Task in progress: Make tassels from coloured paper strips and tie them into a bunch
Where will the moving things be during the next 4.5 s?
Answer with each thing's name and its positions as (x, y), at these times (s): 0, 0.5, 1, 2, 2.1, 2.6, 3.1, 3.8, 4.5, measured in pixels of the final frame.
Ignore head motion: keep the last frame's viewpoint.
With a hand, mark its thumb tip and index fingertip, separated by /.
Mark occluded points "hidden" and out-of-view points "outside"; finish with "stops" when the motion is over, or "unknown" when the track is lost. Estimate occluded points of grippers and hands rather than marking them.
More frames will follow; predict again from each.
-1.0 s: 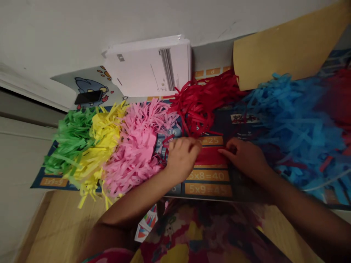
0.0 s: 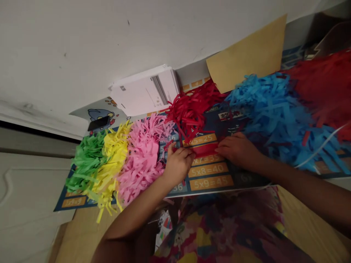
left hand: (193, 158)/(196, 157) (191, 151)/(189, 157) (191, 151)/(191, 150) (190, 155)/(192, 155) (191, 154)/(191, 156) (190, 152)/(189, 156) (202, 154)/(201, 152) (190, 151)/(190, 153) (196, 154)/(199, 153)
right hand: (218, 149)/(216, 152) (215, 145)/(220, 148) (215, 143)/(219, 144) (216, 146)/(217, 148) (216, 146)/(218, 148) (215, 145)/(219, 147) (207, 147)/(211, 149) (212, 144)/(214, 144) unknown

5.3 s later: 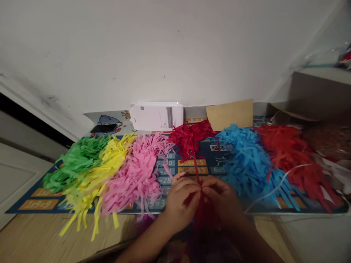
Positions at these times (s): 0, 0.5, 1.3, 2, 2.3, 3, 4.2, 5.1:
dark red fringed paper strip: (201, 193) (182, 173) (198, 173) (202, 178) (202, 178) (201, 180) (202, 176) (198, 180)
left hand: (199, 191)/(203, 192) (176, 166)/(176, 169) (197, 172)/(198, 174) (201, 176)/(201, 179) (201, 176)/(200, 180) (201, 180)/(203, 178) (200, 178)/(205, 181) (199, 177)/(200, 177)
right hand: (202, 189)/(202, 188) (205, 159)/(202, 158) (205, 174)/(202, 174) (205, 178)/(207, 177) (205, 178)/(206, 179) (205, 179)/(204, 181) (206, 180)/(202, 179) (263, 162)/(261, 162)

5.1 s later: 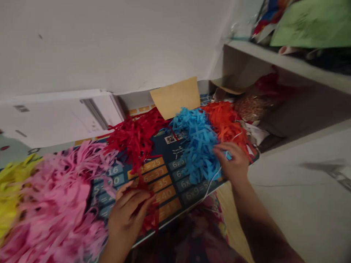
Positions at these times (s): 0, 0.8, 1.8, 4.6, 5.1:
dark red fringed paper strip: (150, 204) (145, 216) (130, 215) hidden hidden
white string: (222, 165) (157, 191) (151, 195) hidden hidden
left hand: (152, 197)/(153, 198) (153, 199)/(155, 204) (132, 199)/(137, 194) (77, 186)/(74, 200) (77, 180)/(73, 195)
right hand: (211, 151)/(210, 151) (171, 168)/(165, 171) (161, 167)/(160, 169) unknown

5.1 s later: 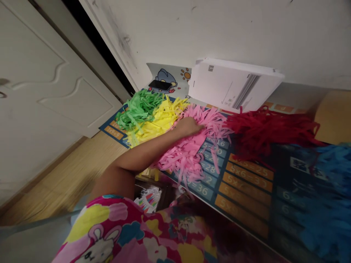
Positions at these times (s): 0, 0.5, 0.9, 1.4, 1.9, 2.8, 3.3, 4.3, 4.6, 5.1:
pink fringed paper strip: (194, 140) (194, 140) (194, 140) (194, 143) (178, 130) (297, 45) (294, 135) (258, 172) stops
left hand: (204, 126)/(194, 132) (196, 125)/(190, 130) (193, 119)/(185, 126) (202, 144)/(190, 144) (176, 116)/(175, 117) (286, 89)/(270, 91) (283, 155)/(278, 155) (241, 164)/(238, 164) (244, 161)/(235, 159) (243, 160)/(235, 159)

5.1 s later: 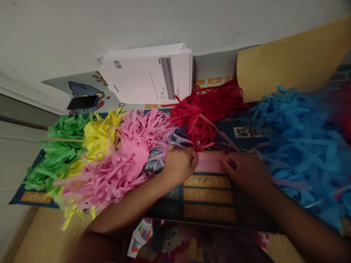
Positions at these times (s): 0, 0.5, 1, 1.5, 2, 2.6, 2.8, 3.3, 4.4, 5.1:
left hand: (196, 156)/(191, 157) (200, 173)/(206, 164) (196, 164)/(200, 162) (193, 157)/(192, 159) (194, 154)/(189, 158) (202, 163)/(199, 159) (201, 161)/(199, 158) (195, 162)/(194, 165) (200, 165)/(198, 164) (195, 160)/(193, 161)
right hand: (223, 158)/(229, 166) (228, 173)/(221, 170) (221, 172)/(218, 166) (223, 155)/(226, 160) (222, 156)/(228, 163) (219, 161)/(220, 164) (218, 156)/(221, 158) (224, 160)/(224, 161) (219, 163)/(219, 163) (223, 158)/(221, 158)

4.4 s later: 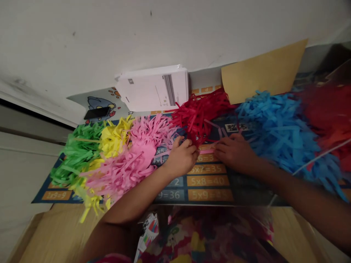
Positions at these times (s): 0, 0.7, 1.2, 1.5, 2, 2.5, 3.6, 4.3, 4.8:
pink fringed paper strip: (206, 151) (205, 151) (205, 151) (202, 150) (217, 175) (218, 200) (216, 191) (219, 195) (221, 207)
left hand: (199, 155)/(198, 155) (195, 152)/(193, 153) (194, 151)/(194, 150) (199, 154)/(199, 153) (208, 180)/(219, 177) (211, 195)/(218, 194) (213, 194)/(210, 191) (214, 193)/(213, 191) (217, 196)/(219, 200)
right hand: (214, 151)/(215, 153) (218, 148)/(217, 149) (217, 147)/(217, 148) (208, 150)/(210, 153) (214, 183)/(211, 181) (218, 196)/(218, 192) (220, 193)/(218, 194) (217, 196)/(223, 207) (222, 210)/(224, 213)

